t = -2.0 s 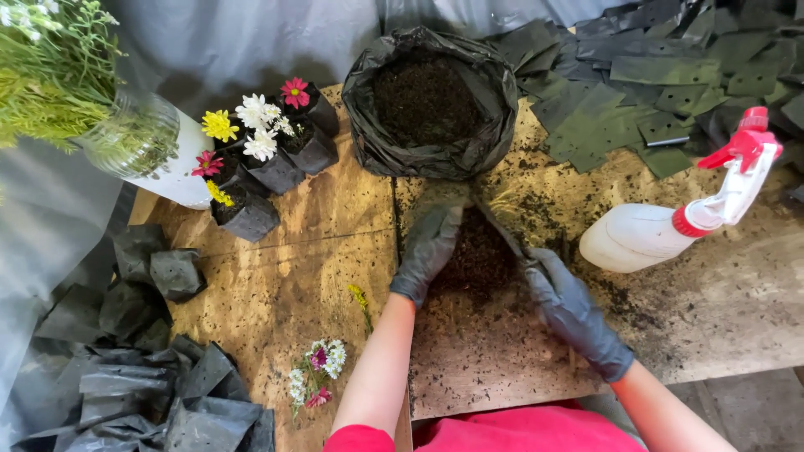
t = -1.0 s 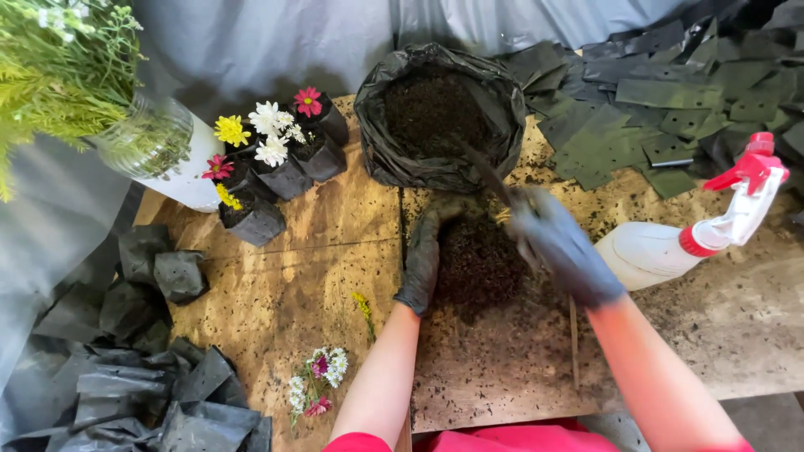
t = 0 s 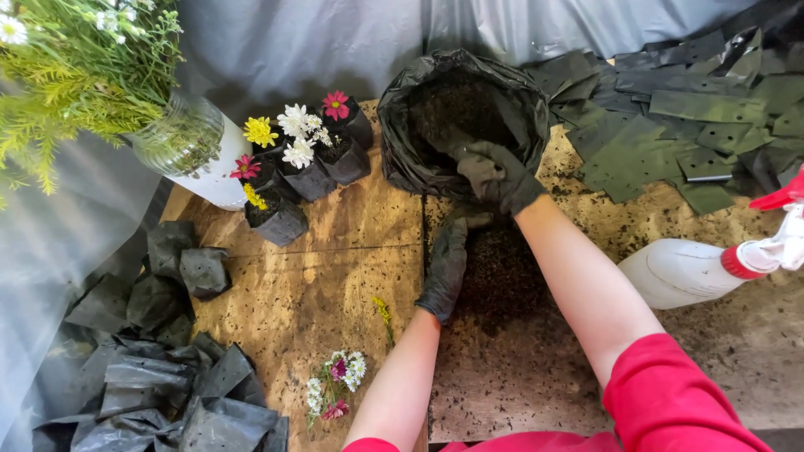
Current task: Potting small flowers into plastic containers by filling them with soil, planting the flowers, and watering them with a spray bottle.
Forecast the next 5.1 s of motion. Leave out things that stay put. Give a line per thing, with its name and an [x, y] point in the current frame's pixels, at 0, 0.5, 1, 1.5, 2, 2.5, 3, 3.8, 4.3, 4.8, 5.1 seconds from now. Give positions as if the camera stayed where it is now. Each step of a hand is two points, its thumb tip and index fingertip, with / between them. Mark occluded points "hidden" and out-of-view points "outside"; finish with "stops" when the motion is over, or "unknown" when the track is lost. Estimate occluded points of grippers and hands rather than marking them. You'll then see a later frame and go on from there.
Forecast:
dark garden trowel: [457, 143] [463, 142] [543, 266] [521, 273] [560, 271] [509, 263] [496, 273] [500, 324] [608, 300] [595, 295] [599, 291]
left hand: [465, 222]/[487, 217] [451, 213]/[461, 204] [475, 210]/[477, 197] [464, 229]/[466, 215] [460, 229]/[484, 216] [451, 218]/[475, 205] [437, 218]/[462, 205] [424, 215]/[466, 205] [425, 217]/[464, 207] [413, 219]/[437, 196] [412, 256]/[412, 221]
right hand: [466, 151]/[468, 156] [479, 149]/[496, 173] [556, 297]/[552, 276] [557, 321]/[538, 298] [573, 301]/[567, 286] [529, 319]/[522, 290] [520, 325]/[509, 295] [540, 354]/[521, 328] [624, 343]/[606, 320] [603, 331]/[597, 319] [607, 330]/[601, 311]

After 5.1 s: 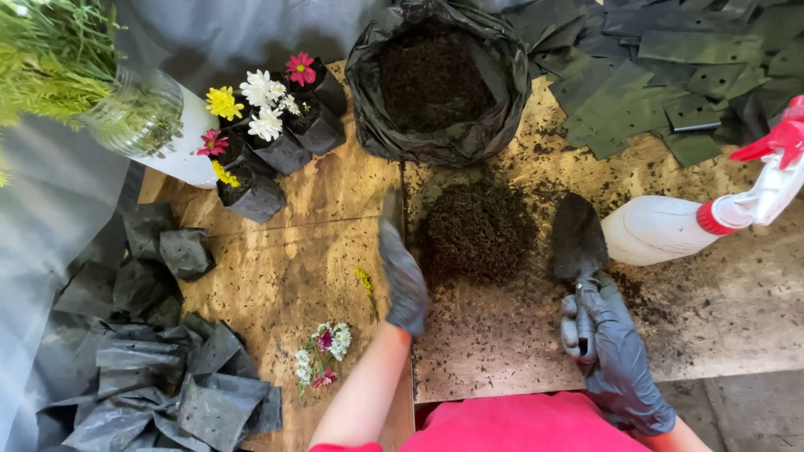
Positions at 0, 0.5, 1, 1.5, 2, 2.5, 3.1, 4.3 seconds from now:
dark garden trowel: [579, 251] [541, 216] [557, 215] [530, 237] [489, 244] [520, 287] [498, 277] [488, 262]
left hand: [383, 227]/[384, 190] [411, 202]/[425, 177] [451, 179]/[460, 163] [434, 192]/[467, 187] [404, 199]/[444, 178] [408, 199]/[440, 180] [446, 218]/[445, 185] [399, 198]/[441, 180]
right hand: [586, 290]/[581, 271] [560, 246]/[554, 230] [569, 246]/[565, 227] [559, 283]/[548, 253] [505, 278]/[517, 290] [551, 341]/[542, 328] [548, 289]/[552, 285] [519, 308]/[511, 267]

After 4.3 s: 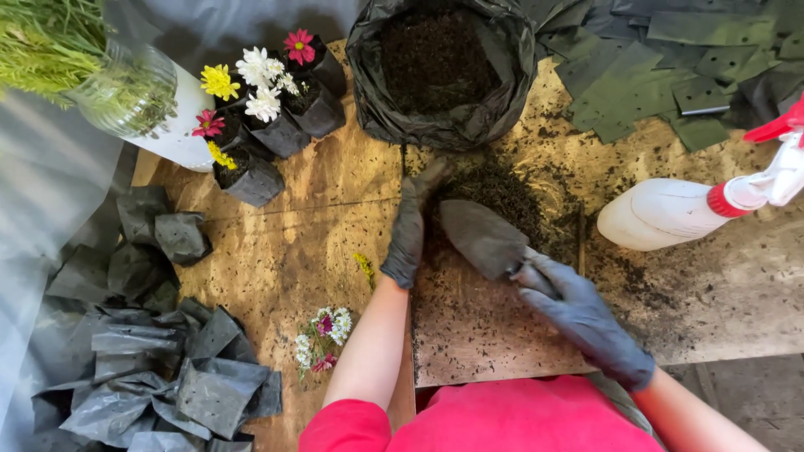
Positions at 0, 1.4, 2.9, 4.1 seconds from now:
dark garden trowel: [492, 246] [586, 256] [449, 90] [432, 82]
left hand: [403, 179]/[446, 161] [432, 198]/[446, 177] [441, 180]/[451, 153] [472, 192]/[453, 161]
right hand: [524, 293]/[516, 251] [578, 283]/[561, 306] [457, 96]/[453, 108] [459, 90]/[471, 111]

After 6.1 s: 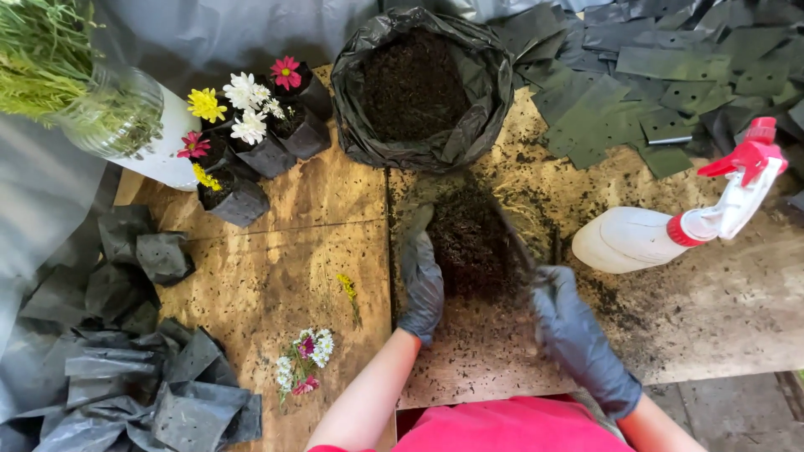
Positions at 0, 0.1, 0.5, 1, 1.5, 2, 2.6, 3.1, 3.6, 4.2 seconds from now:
dark garden trowel: [516, 245] [529, 236] [491, 226] [498, 318] [474, 239] [529, 256] [547, 224] [516, 226] [482, 243] [493, 228]
left hand: [429, 242]/[416, 225] [426, 232]/[425, 209] [433, 221]/[406, 206] [414, 221]/[399, 202] [398, 216]/[403, 192] [411, 229]/[422, 205] [434, 205]/[431, 177] [455, 193]/[481, 193] [411, 214]/[426, 192] [405, 216]/[416, 191]
right hand: [537, 287]/[531, 281] [540, 268]/[535, 268] [520, 270]/[515, 259] [561, 331]/[531, 310] [512, 270]/[504, 239] [554, 286]/[548, 327] [564, 252]/[549, 264] [540, 250]/[520, 264] [501, 296]/[503, 269] [512, 286]/[512, 246]

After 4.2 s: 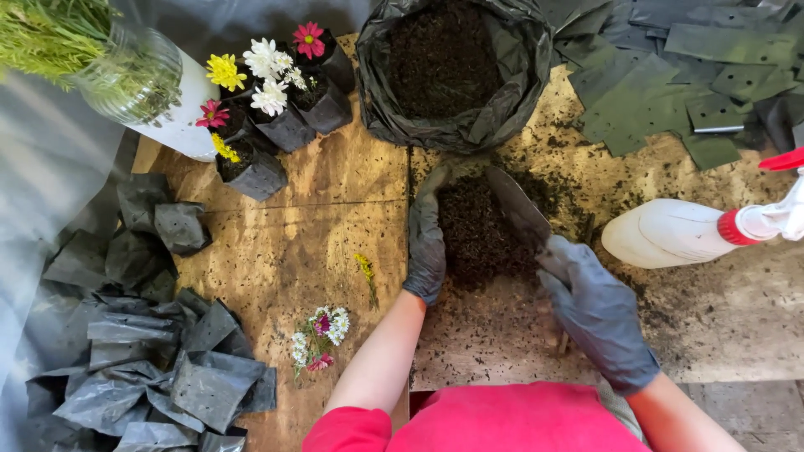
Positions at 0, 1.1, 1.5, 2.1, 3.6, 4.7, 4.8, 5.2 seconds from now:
dark garden trowel: [525, 216] [581, 230] [537, 228] [448, 267] [460, 282] stops
thin wooden stick: [579, 279] [579, 279] [579, 279] [579, 279] [467, 216] [423, 193] [456, 194] [590, 239]
left hand: [430, 198]/[442, 173] [422, 197]/[437, 174] [419, 196]/[434, 174] [363, 196]/[372, 165] [440, 194]/[469, 193] [395, 180]/[413, 166] [432, 175]/[451, 162] [444, 199]/[449, 172]
right hand: [539, 277]/[541, 236] [597, 264]/[585, 260] [553, 272]/[549, 259] [459, 320]/[457, 288] [558, 308]/[583, 268] [540, 177]/[537, 147] [514, 212]/[515, 175] [576, 268]/[587, 261]

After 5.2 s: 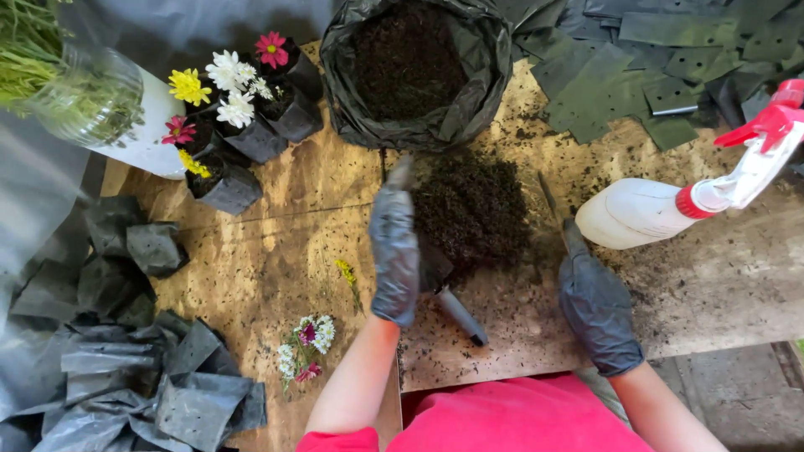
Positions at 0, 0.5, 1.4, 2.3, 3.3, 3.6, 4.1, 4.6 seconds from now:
dark garden trowel: [440, 286] [430, 265] [427, 270] [517, 193] [436, 102] [429, 104] [414, 95] [408, 81]
black plastic bag of soil: [416, 69] [416, 69] [416, 69] [416, 69] [419, 58] stops
left hand: [418, 200]/[420, 173] [368, 213]/[367, 191] [361, 214]/[363, 192] [448, 168]/[460, 152] [398, 110]/[377, 103] [397, 107]/[384, 97] [392, 125]/[375, 117] [390, 125]/[367, 117]
right hand: [554, 258]/[565, 251] [453, 326]/[445, 279] [469, 305]/[445, 270] [542, 225]/[533, 210] [451, 117]/[451, 116] [451, 113]/[446, 121] [421, 116]/[421, 124] [427, 115]/[415, 125]

